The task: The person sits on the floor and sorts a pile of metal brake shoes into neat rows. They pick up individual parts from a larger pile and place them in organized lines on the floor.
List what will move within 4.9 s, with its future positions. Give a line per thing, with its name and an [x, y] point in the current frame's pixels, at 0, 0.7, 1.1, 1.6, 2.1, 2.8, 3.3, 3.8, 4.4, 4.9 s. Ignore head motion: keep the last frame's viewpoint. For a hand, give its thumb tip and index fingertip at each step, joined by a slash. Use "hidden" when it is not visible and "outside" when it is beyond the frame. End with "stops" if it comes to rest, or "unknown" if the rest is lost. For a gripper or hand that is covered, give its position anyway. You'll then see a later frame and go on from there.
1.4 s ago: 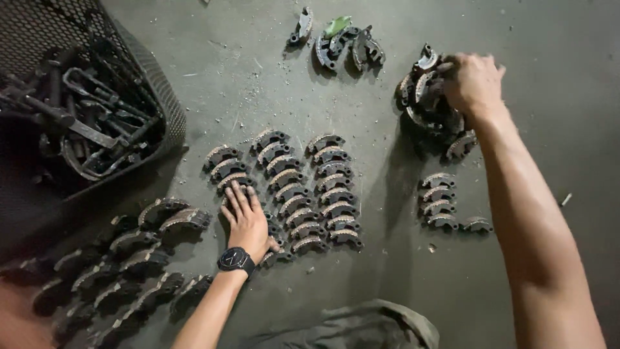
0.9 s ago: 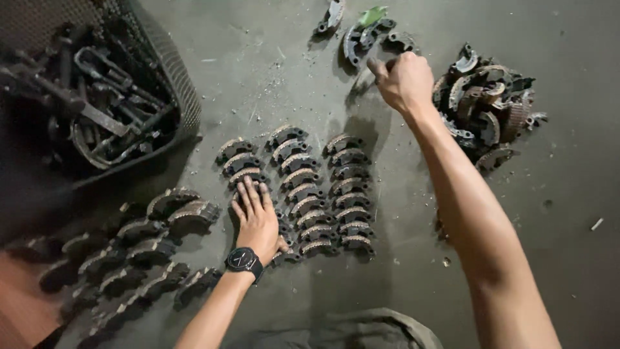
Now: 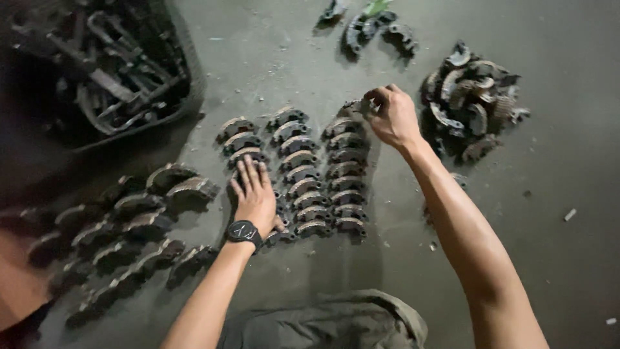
curved metal brake shoe: [360, 106] [514, 205] [490, 218] [490, 218] [490, 218] [490, 218] [490, 218] [490, 218] hidden hidden
curved metal brake shoe: [400, 38] [400, 38] [400, 38] [400, 37] [389, 91] [425, 148] [527, 159] [539, 52] hidden hidden
dark metal brake shoe: [377, 24] [377, 24] [377, 24] [377, 24] [377, 24] [377, 24] [377, 24] [377, 24] [373, 22] [396, 73]
right hand: [369, 107]/[367, 97] [522, 215]/[518, 196] [503, 168]/[505, 159] [398, 48]/[423, 25] [384, 102]/[386, 74] [425, 157]/[435, 145] [522, 162]/[536, 159] [506, 60]/[541, 53] [387, 39]/[389, 12] [409, 76]/[419, 68]

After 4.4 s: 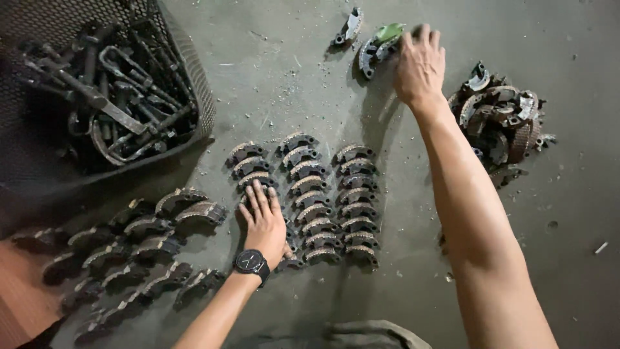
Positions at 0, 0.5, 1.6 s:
dark metal brake shoe: [389, 47] [412, 100] [397, 60]
right hand: [403, 62]/[406, 36] [426, 101]/[437, 93] [385, 68]/[401, 54]

